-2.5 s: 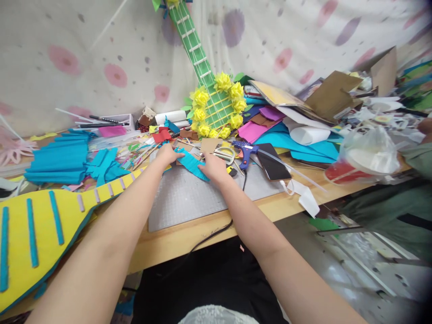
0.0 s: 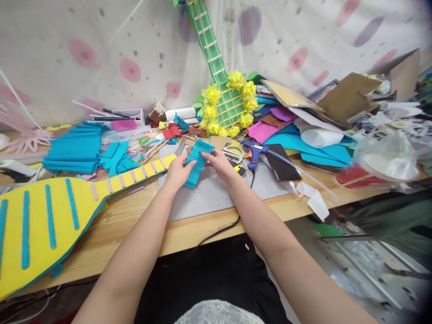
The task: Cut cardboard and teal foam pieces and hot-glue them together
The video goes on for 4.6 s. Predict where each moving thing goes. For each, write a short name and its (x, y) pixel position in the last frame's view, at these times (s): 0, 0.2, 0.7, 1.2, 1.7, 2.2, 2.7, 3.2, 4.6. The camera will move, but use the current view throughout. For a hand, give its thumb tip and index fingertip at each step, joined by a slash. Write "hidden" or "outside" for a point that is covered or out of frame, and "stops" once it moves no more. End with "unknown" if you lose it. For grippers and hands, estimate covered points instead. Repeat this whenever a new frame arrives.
teal crinkled strip: (197, 163) (199, 166) (200, 167) (200, 167) (199, 169) (193, 175) (199, 168) (202, 161) (191, 169)
left hand: (198, 161)/(197, 160) (201, 168)/(200, 157) (204, 170)/(203, 155) (205, 168)/(205, 156) (203, 169)/(204, 158) (195, 162)/(199, 159) (186, 159)/(198, 159) (198, 157)/(201, 165) (192, 154)/(191, 151)
right hand: (200, 153)/(201, 152) (203, 149)/(205, 152) (203, 147)/(205, 152) (206, 144)/(207, 154) (206, 147)/(210, 155) (206, 149)/(210, 152) (200, 158)/(202, 151) (203, 151)/(207, 146) (197, 157)/(201, 150)

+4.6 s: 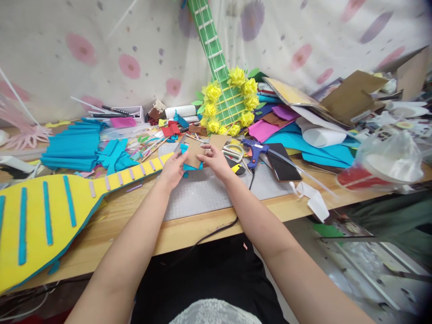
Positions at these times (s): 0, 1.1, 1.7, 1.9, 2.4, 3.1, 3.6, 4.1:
teal crinkled strip: (190, 167) (195, 161) stops
small brown cardboard square: (194, 154) (210, 149) (188, 156) (186, 154) stops
blue hot glue gun: (255, 148) (255, 148) (255, 148) (244, 143) (252, 145) (248, 134) (246, 130) (255, 127)
left hand: (191, 152)/(190, 149) (196, 168)/(193, 155) (188, 154)/(189, 152) (185, 154)/(187, 148) (184, 153)/(186, 147) (182, 153)/(185, 146) (175, 150)/(187, 147) (177, 149)/(186, 146)
right hand: (196, 156)/(201, 148) (213, 148)/(217, 143) (202, 150)/(205, 145) (233, 149)/(240, 141) (250, 157)/(261, 142) (253, 143)/(254, 138) (252, 139)/(252, 129) (252, 137)/(257, 132)

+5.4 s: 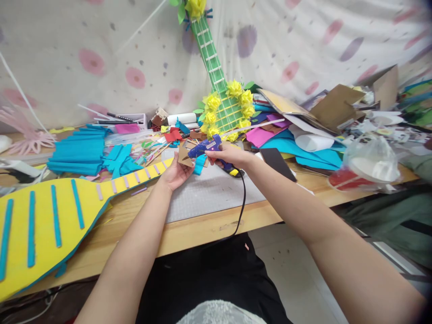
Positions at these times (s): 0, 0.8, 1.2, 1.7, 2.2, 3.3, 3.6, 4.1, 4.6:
blue hot glue gun: (207, 147) (204, 147) (205, 147) (205, 145) (207, 140) (209, 139) (210, 140) (214, 143) (215, 144)
right hand: (203, 153)/(211, 160) (200, 153)/(211, 159) (201, 153)/(211, 159) (200, 151)/(214, 157) (202, 146)/(211, 151) (204, 145)/(211, 149) (206, 146)/(214, 152) (209, 148)/(218, 153) (211, 150)/(220, 153)

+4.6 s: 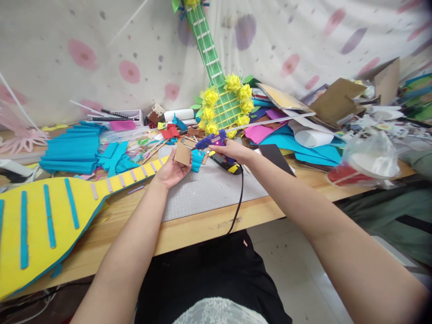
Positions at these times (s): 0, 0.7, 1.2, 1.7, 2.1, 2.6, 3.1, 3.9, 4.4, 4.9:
blue hot glue gun: (213, 140) (210, 146) (208, 148) (203, 145) (201, 145) (203, 145) (211, 138) (207, 133) (207, 141) (211, 147)
right hand: (208, 147)/(217, 150) (207, 155)/(218, 156) (206, 157)/(218, 158) (199, 154)/(208, 156) (197, 154)/(207, 156) (199, 153)/(207, 158) (206, 145)/(215, 148) (201, 140)/(209, 144) (203, 150)/(211, 151) (209, 157)/(214, 158)

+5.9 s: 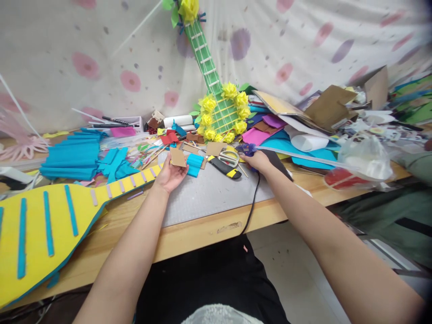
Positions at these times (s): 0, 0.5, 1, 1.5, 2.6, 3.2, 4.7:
teal crinkled strip: (194, 165) (194, 165) (194, 165) (188, 163) (197, 172) (217, 177) (219, 183)
small brown cardboard square: (178, 157) (178, 157) (174, 156) (167, 154) (181, 160) (181, 161) (194, 179)
left hand: (169, 153)/(182, 153) (169, 152)/(182, 152) (165, 152)/(178, 152) (157, 150)/(168, 151) (177, 159)/(182, 155) (175, 156)/(185, 155) (191, 162)/(189, 165)
right hand: (241, 156)/(245, 160) (244, 162)/(249, 163) (241, 168)/(248, 169) (194, 171)/(188, 165) (202, 156)/(203, 152) (199, 161)/(200, 155) (205, 162)/(202, 155)

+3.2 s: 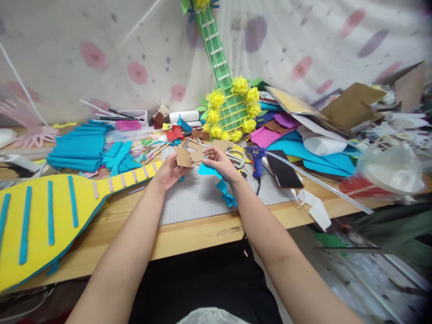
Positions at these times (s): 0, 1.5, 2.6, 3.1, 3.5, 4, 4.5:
teal crinkled strip: (219, 182) (222, 181) (205, 185) (205, 185) (203, 185) (208, 182) (211, 179)
small brown cardboard square: (184, 158) (197, 178) (192, 172) (193, 172) (193, 168) (193, 164) (194, 159)
left hand: (178, 153)/(188, 152) (194, 159)/(192, 163) (192, 168)/(193, 162) (190, 166)/(192, 161) (197, 175)/(193, 171) (198, 169)/(198, 164) (201, 169)/(197, 168)
right hand: (202, 160)/(204, 153) (208, 160)/(206, 153) (197, 171)/(203, 164) (196, 171)/(203, 163) (195, 170)/(203, 164) (199, 164)/(202, 165) (198, 160)/(199, 159)

